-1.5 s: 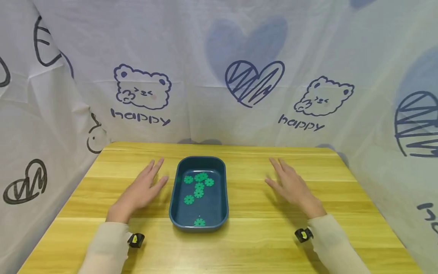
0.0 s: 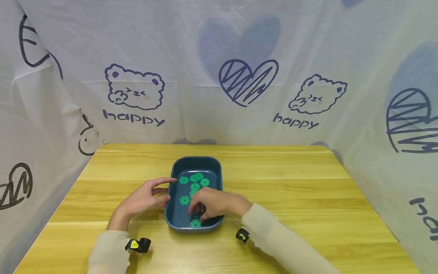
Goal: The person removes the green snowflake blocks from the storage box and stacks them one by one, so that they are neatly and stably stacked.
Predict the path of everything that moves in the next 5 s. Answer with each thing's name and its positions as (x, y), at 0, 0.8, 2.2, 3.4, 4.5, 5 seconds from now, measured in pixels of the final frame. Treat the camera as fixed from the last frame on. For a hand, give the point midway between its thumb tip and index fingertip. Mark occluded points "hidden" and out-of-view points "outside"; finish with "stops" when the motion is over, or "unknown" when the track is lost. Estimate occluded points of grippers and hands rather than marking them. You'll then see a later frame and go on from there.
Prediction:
green snowflake block: (195, 224) (195, 222) (194, 221) (195, 213) (225, 192) (238, 190)
right hand: (195, 214) (193, 220) (193, 219) (195, 209) (224, 191) (236, 189)

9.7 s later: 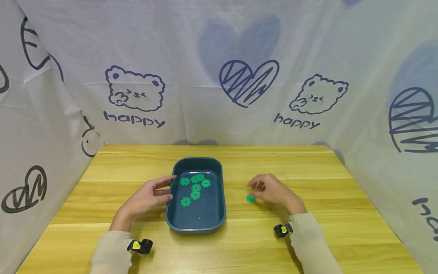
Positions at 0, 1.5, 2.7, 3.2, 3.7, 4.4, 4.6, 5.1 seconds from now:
right hand: (245, 188) (202, 183) (184, 194) (183, 198) stops

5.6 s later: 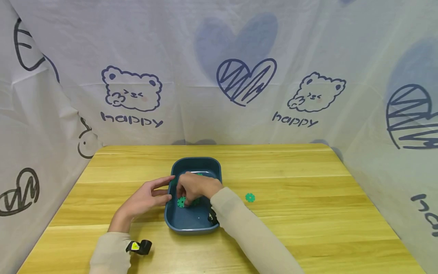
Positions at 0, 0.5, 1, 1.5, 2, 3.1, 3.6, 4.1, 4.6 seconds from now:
green snowflake block: (181, 202) (181, 203) (182, 201) (183, 197) (195, 188) (224, 185) (236, 186) (243, 192) (249, 195)
right hand: (182, 200) (182, 201) (182, 199) (183, 194) (195, 187) (222, 184) (234, 184) (241, 189) (246, 190)

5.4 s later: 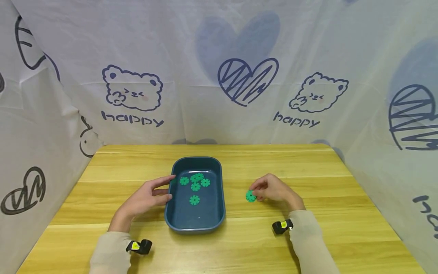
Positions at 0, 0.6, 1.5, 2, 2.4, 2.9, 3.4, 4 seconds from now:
right hand: (249, 190) (249, 191) (248, 194) (247, 196) (247, 196) (248, 192) (237, 181) (212, 182)

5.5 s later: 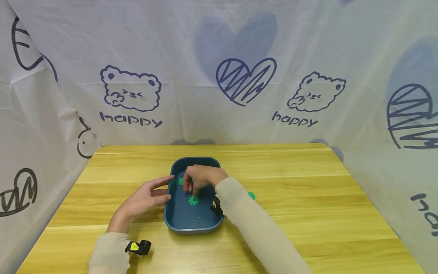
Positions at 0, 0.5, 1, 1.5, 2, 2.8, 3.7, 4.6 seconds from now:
green snowflake block: (194, 200) (193, 202) (190, 204) (186, 204) (184, 207) (182, 197) (200, 183) (234, 184)
right hand: (190, 192) (189, 198) (188, 200) (185, 203) (184, 205) (182, 196) (199, 183) (230, 183)

